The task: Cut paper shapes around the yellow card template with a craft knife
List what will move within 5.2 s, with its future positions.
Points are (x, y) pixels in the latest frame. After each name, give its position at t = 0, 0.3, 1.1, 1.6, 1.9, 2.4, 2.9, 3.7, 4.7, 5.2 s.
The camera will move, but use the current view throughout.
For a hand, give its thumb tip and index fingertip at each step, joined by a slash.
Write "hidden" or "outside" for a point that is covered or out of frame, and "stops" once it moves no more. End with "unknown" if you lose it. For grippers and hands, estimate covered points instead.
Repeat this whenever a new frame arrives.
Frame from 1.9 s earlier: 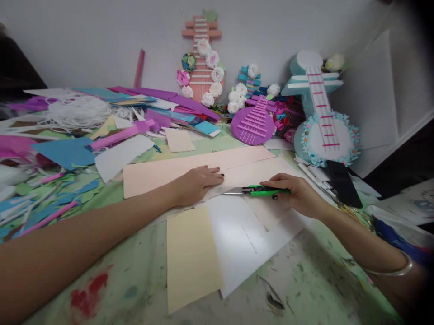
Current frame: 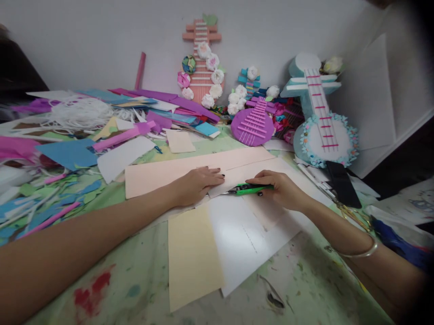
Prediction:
green craft knife: (246, 189) (252, 190) (247, 189) (253, 190) (248, 189) (252, 192) (250, 191) (250, 193) (329, 186) (351, 191)
left hand: (213, 183)/(227, 185) (213, 183)/(226, 185) (212, 182)/(224, 185) (214, 182)/(225, 186) (213, 182)/(225, 185) (214, 182)/(224, 186) (214, 182)/(224, 187) (215, 183)/(226, 187) (206, 167)/(204, 160) (195, 147)/(193, 142)
right hand: (264, 191)/(245, 184) (267, 191)/(249, 184) (265, 191)/(246, 184) (268, 192)/(251, 184) (266, 191)/(247, 184) (267, 194)/(250, 186) (265, 193)/(248, 186) (266, 195)/(248, 187) (320, 190)/(319, 188) (355, 181)/(335, 185)

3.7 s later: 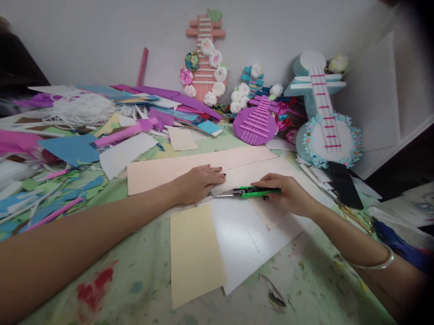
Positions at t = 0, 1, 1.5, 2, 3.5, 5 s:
green craft knife: (252, 192) (333, 186) (357, 192) (355, 192) (354, 195) (316, 246)
left hand: (217, 182)/(228, 186) (208, 165)/(206, 158) (197, 146)/(195, 140) (183, 119)/(180, 113) unknown
right hand: (268, 195)/(250, 186) (323, 190)/(322, 188) (359, 182)/(339, 186) (356, 183)/(336, 186) (351, 189)/(334, 190) (337, 252)/(289, 238)

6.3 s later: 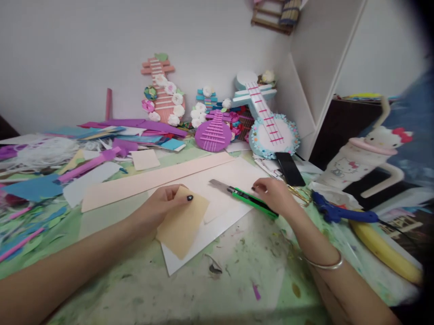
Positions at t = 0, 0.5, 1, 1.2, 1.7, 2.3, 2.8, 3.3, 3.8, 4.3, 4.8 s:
yellow card: (183, 222) (178, 226) (174, 225) (175, 225) (175, 224) (177, 230) (177, 235) (176, 231) stops
gold-handled scissors: (296, 192) (289, 189) (276, 188) (243, 184) (205, 209) (204, 215) (206, 216) (206, 210) (208, 214) (208, 213) (206, 208)
left hand: (197, 198)/(193, 202) (193, 209)/(192, 208) (192, 208)/(190, 208) (192, 207)/(190, 208) (192, 207)/(190, 210) (194, 214)/(194, 216) (193, 217)/(194, 218) (194, 215)/(194, 216) stops
right hand: (260, 189)/(256, 188) (290, 190)/(292, 190) (279, 194)/(280, 186) (256, 193)/(255, 179) (218, 227)/(223, 220) (213, 238)/(215, 232) (211, 242)/(225, 239) (216, 233)/(226, 227) (213, 241)/(230, 234) (211, 237)/(234, 233) (211, 228)/(223, 230)

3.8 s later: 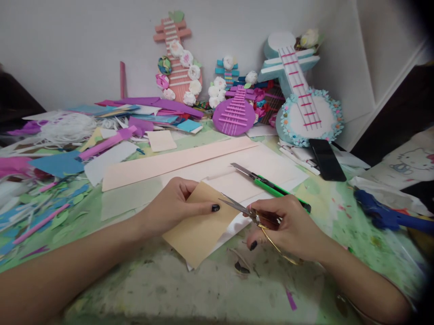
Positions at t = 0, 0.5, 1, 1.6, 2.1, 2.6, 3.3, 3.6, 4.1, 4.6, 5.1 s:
right hand: (242, 240)/(262, 233) (241, 236)/(267, 233) (241, 225)/(253, 227) (236, 237)/(253, 237) (241, 221)/(250, 224) (242, 230)/(251, 226) (244, 230)/(261, 228) (243, 229)/(261, 228) (244, 234)/(259, 232) (246, 235)/(255, 228) (244, 237)/(257, 231)

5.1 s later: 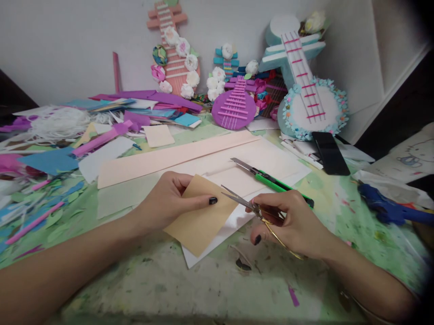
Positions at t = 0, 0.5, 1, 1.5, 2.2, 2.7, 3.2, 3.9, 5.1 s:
green craft knife: (272, 181) (272, 181) (272, 181) (272, 181) (272, 181) (272, 181) (272, 181) (304, 162) (314, 168)
yellow card: (201, 215) (200, 215) (200, 216) (202, 220) (205, 227) (200, 216) (188, 192) (187, 174) (222, 161)
gold-handled scissors: (256, 209) (256, 211) (257, 210) (255, 212) (253, 214) (307, 178) (340, 207) stops
left hand: (218, 200)/(211, 203) (217, 200)/(211, 202) (218, 200)/(212, 202) (220, 204)/(217, 204) (222, 209)/(219, 211) (217, 188)/(214, 198) (200, 168)/(192, 172) (187, 154)/(184, 155) (216, 150)/(211, 149)
right hand: (246, 235)/(258, 228) (241, 234)/(265, 232) (241, 231)/(270, 235) (242, 234)/(259, 230) (236, 230)/(261, 234) (303, 182)/(310, 188) (293, 179)/(306, 187) (300, 139)/(289, 158) (306, 155)/(301, 153)

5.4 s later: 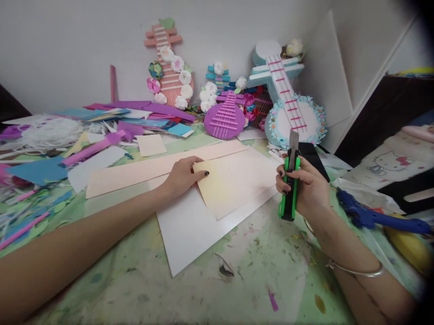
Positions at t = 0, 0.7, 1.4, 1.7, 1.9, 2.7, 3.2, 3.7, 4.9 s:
green craft knife: (290, 178) (286, 182) (262, 184) (265, 186) (251, 194) (256, 220) stops
yellow card: (214, 183) (222, 197) stops
left hand: (208, 172)/(205, 166) (210, 186)/(208, 181) (209, 182)/(203, 176) (200, 191)/(204, 188) (210, 234)/(212, 197) (211, 238)/(213, 197) (211, 238)/(216, 199) (209, 236)/(215, 200) (207, 233)/(216, 201)
right hand: (288, 175)/(290, 160) (285, 187)/(288, 159) (253, 199)/(247, 192) (253, 189)/(249, 184) (250, 204)/(236, 191) (273, 221)/(236, 208) (269, 224)/(236, 209) (268, 220)/(234, 207) (277, 224)/(236, 205)

